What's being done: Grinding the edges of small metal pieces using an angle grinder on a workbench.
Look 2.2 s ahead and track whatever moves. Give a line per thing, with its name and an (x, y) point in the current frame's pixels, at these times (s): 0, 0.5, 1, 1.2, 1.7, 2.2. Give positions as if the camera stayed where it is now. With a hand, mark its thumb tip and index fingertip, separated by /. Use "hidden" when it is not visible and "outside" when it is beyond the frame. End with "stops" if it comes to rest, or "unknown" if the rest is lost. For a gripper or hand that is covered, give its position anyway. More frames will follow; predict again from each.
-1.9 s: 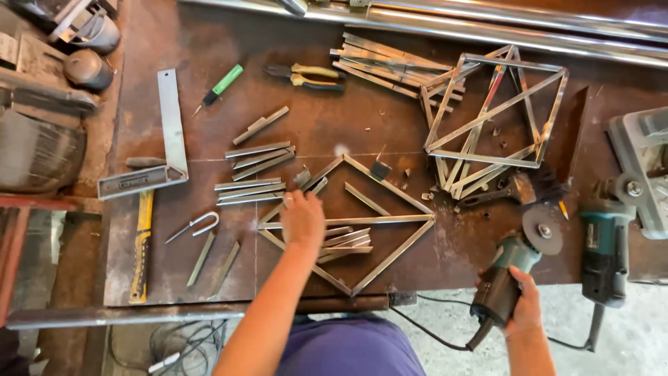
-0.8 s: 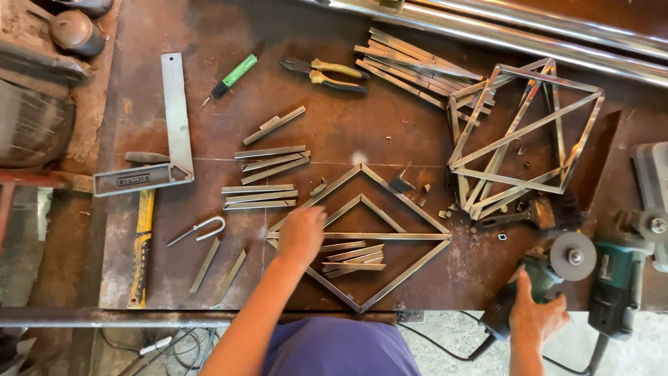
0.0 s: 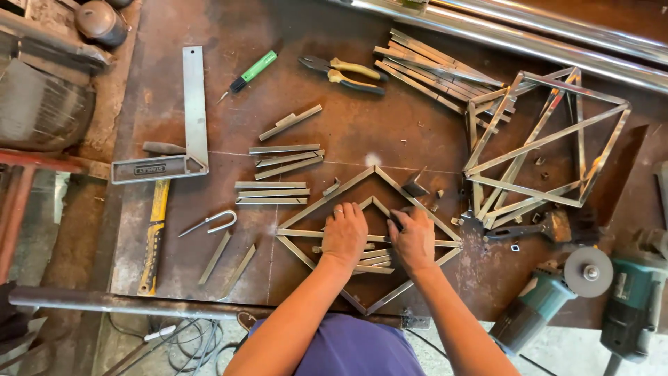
left hand: (354, 215)/(352, 202) (353, 216)/(353, 204) (327, 221)/(320, 204) (264, 239)/(254, 237) (358, 223)/(351, 213) (349, 218)/(350, 212)
right hand: (387, 222)/(391, 212) (388, 220)/(389, 213) (402, 226)/(415, 213) (435, 237)/(445, 227) (393, 229)/(399, 218) (390, 225)/(392, 218)

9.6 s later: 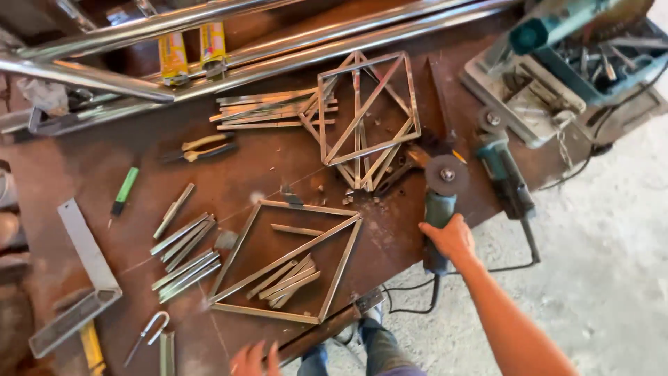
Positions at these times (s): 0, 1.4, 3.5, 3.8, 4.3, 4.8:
teal angle grinder with dark disc: (439, 212) (407, 215) hidden hidden (387, 293) (390, 294)
short square steel tube with cut mark: hidden hidden hidden (287, 281) (348, 264) (351, 275)
bunch of short steel tubes: (286, 281) (291, 271) (268, 281) stops
left hand: (275, 345)/(263, 344) (302, 289)/(291, 263) (241, 282)/(246, 285) (291, 305)/(288, 284) (351, 280)/(349, 279) (452, 330)/(424, 314)
right hand: (424, 226)/(453, 226) (423, 218)/(454, 225) (351, 199)/(355, 192) (330, 212)/(326, 209) (437, 245)/(421, 255) (439, 260)/(423, 268)

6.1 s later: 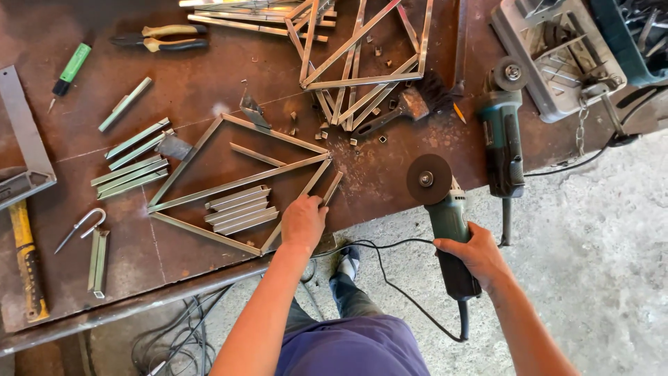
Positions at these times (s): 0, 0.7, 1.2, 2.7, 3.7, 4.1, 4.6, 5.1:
teal angle grinder with dark disc: (449, 225) (453, 227) (448, 227) (432, 215) stops
short square steel tube with cut mark: (328, 195) (341, 199) (341, 200) (346, 192) stops
left hand: (326, 211)/(320, 204) (349, 208)/(350, 204) (348, 210)/(352, 195) (364, 195)/(352, 186) (363, 195)/(352, 186) (364, 195)/(352, 186) (363, 194)/(352, 186) (358, 193)/(352, 186)
right hand: (424, 245)/(442, 244) (432, 247)/(453, 240) (434, 249)/(454, 239) (424, 241)/(440, 219) stops

